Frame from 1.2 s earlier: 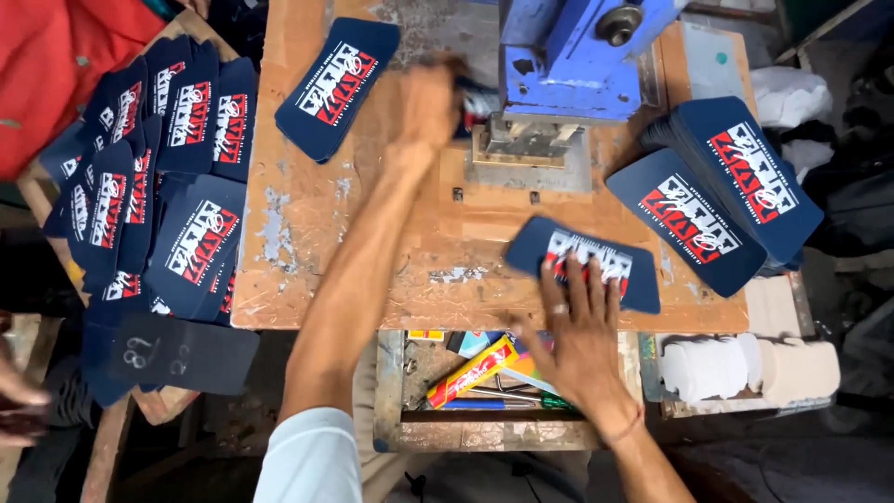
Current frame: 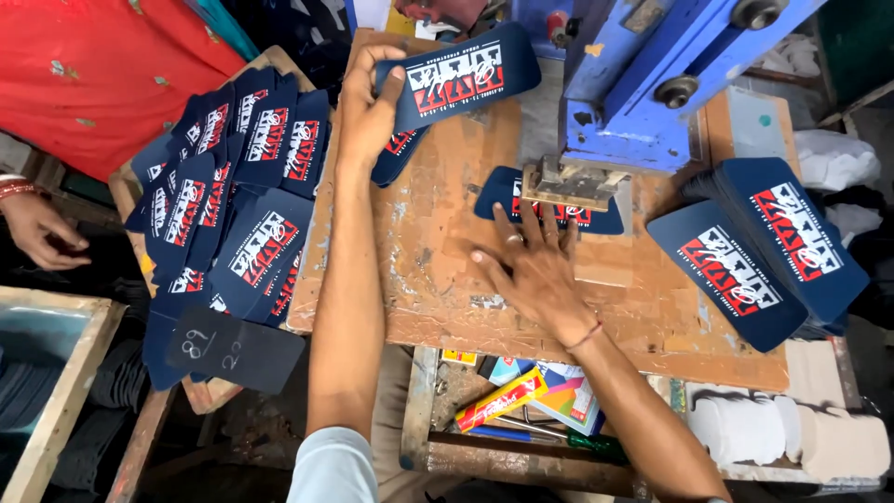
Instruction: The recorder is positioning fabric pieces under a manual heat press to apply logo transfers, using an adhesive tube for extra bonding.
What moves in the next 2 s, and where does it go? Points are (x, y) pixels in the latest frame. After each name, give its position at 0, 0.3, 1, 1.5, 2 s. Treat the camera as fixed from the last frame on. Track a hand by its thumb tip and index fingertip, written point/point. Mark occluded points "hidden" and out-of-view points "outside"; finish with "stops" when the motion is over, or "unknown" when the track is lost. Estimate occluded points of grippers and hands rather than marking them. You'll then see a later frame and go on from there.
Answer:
navy fabric piece with red and white logo: (458, 77) (446, 78) (420, 100) (402, 106) (402, 106)
navy fabric piece with red and white logo: (726, 272) (726, 272) (726, 314) (666, 279) (654, 276)
left hand: (402, 69)/(402, 59) (391, 72)/(389, 55) (425, 135)/(388, 86) (473, 130)/(462, 119) (512, 162)/(512, 147)
right hand: (478, 260)/(498, 210) (527, 332)/(540, 279) (753, 357)/(805, 353) (613, 306)/(628, 293) (567, 329)/(599, 281)

